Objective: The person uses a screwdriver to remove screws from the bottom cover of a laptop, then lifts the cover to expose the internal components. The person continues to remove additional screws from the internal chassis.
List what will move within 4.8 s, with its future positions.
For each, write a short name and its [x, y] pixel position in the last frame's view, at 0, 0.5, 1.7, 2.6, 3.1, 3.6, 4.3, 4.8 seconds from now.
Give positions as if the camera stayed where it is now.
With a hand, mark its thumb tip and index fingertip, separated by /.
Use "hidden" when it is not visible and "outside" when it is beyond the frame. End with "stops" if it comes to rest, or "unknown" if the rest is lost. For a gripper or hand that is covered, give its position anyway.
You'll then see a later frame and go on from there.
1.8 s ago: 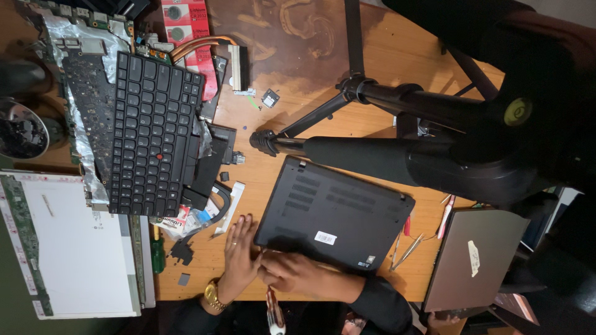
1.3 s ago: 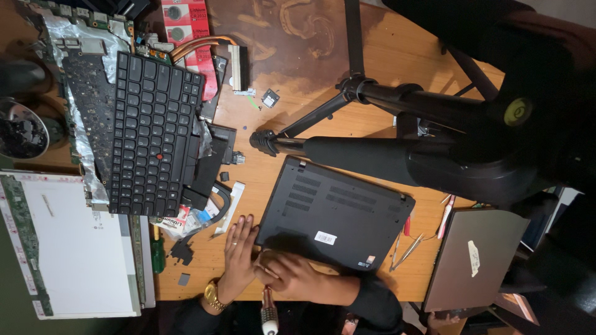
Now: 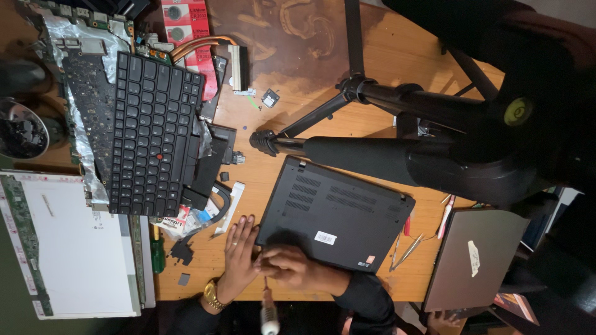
screwdriver with red, white and starred handle: [267, 296] [258, 303] [295, 289] [298, 259] [320, 289] [410, 220] [435, 214] [435, 214]
black laptop bottom cover: [333, 215] [333, 215] [333, 215] [333, 215] [333, 215] [333, 215] [338, 218] [345, 227]
right hand: [260, 272]/[261, 272] [266, 283]/[256, 279] [283, 281]/[284, 277] [287, 243]/[292, 243] [309, 273]/[310, 259] [418, 237]/[419, 227] [393, 253]/[403, 239] [408, 280]/[403, 258]

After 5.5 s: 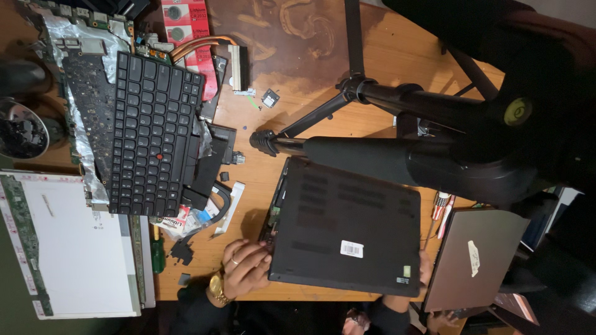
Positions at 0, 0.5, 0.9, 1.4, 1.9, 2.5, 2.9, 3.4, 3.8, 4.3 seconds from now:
black laptop bottom cover: [348, 227] [356, 227] [353, 226] [352, 229] [361, 270] [367, 218] [413, 237] [471, 256] [468, 247] [468, 247]
black laptop body with motherboard and battery: [274, 216] [274, 216] [274, 216] [274, 216] [274, 216] [274, 216] [274, 216] [274, 216] [338, 214] [325, 223]
left hand: [264, 267]/[267, 258] [276, 234]/[280, 223] [285, 192]/[295, 182] [286, 199]/[290, 194] [294, 222]/[292, 218] [301, 200]/[300, 189] [320, 228]/[315, 193] [316, 205]/[312, 174] [317, 203]/[310, 173] [284, 180]/[282, 180]
right hand: [414, 270]/[415, 249] [407, 261]/[426, 244] [404, 262]/[422, 247] [413, 234]/[422, 221] [419, 257]/[432, 256] [419, 247]/[411, 240] [425, 273]/[448, 282] [472, 309]/[471, 301] [427, 283]/[431, 283] [371, 266]/[380, 263]

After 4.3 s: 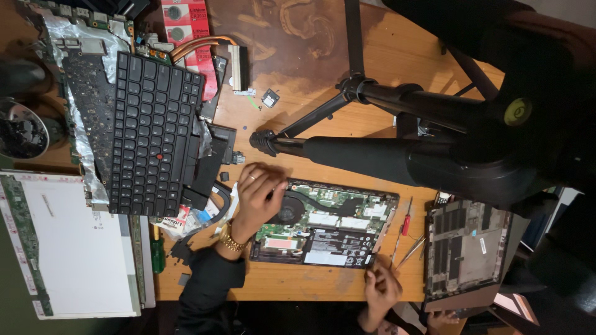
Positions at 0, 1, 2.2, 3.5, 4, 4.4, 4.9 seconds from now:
screwdriver with red, white and starred handle: [441, 198] [441, 198] [441, 198] [441, 198] [441, 198] [436, 210] [432, 219]
left hand: [283, 180]/[280, 179] [295, 187]/[289, 183] [307, 245]/[305, 239] [336, 260]/[356, 250] [346, 267]/[364, 240] stops
right hand: [370, 266]/[379, 262] [381, 311]/[372, 290] [381, 293]/[371, 283] [406, 277]/[410, 275] [408, 265]/[413, 260] [410, 258]/[419, 252] [413, 253]/[416, 250]

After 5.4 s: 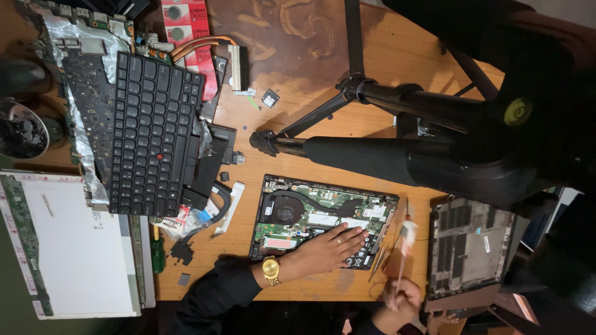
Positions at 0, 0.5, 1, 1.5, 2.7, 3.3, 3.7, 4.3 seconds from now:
screwdriver with red, white and starred handle: [404, 253] [431, 281] [422, 285] [413, 289] [403, 290] stops
left hand: [346, 267]/[363, 241] [346, 266]/[362, 241] [346, 266]/[361, 241] [346, 266]/[361, 242] [384, 281]/[399, 275] [384, 274]/[391, 277] [383, 273]/[387, 276] [386, 275]/[391, 272]
right hand: [400, 291]/[395, 281] [386, 250]/[383, 248] [381, 250]/[380, 250] [381, 251]/[378, 250] [380, 255]/[376, 250] [383, 257]/[380, 253] [382, 259]/[382, 252] [391, 263]/[391, 263]

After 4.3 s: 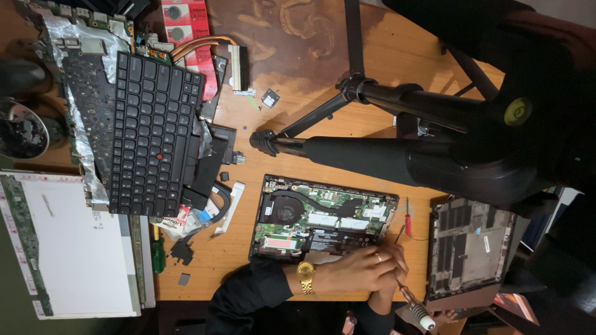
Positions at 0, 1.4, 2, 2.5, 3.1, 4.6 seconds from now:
right hand: [391, 263]/[391, 263] [387, 262]/[391, 262] [392, 259]/[397, 257] [390, 251]/[390, 250] [390, 256]/[391, 255] [395, 263]/[396, 260]

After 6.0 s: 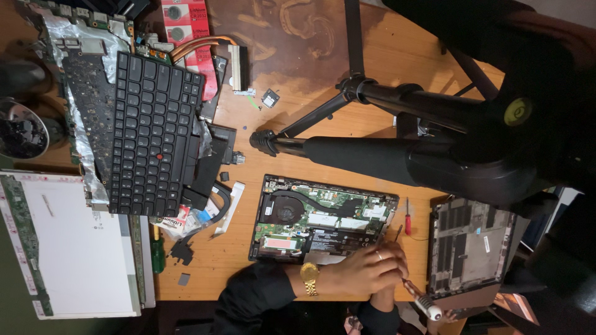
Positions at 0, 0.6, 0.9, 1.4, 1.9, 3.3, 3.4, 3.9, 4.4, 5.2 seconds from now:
screwdriver with red, white and starred handle: [408, 285] [452, 302] [426, 299] [370, 279] [375, 276] [369, 277] [368, 279] stops
left hand: [397, 280]/[399, 277] [348, 256]/[356, 250] [305, 244]/[307, 239] [292, 236]/[296, 228] [293, 235]/[296, 228] [365, 267]/[363, 264] [364, 270]/[367, 264] [372, 282]/[394, 291] [362, 301]/[389, 328] [367, 326]/[393, 328]
right hand: [397, 256]/[402, 260] [424, 279]/[427, 277] [400, 280]/[393, 277] [364, 260]/[349, 243] [358, 260]/[343, 247] [348, 252]/[350, 247] [348, 252]/[352, 248] [353, 259]/[364, 260] [365, 264]/[386, 273] [367, 276]/[389, 273]

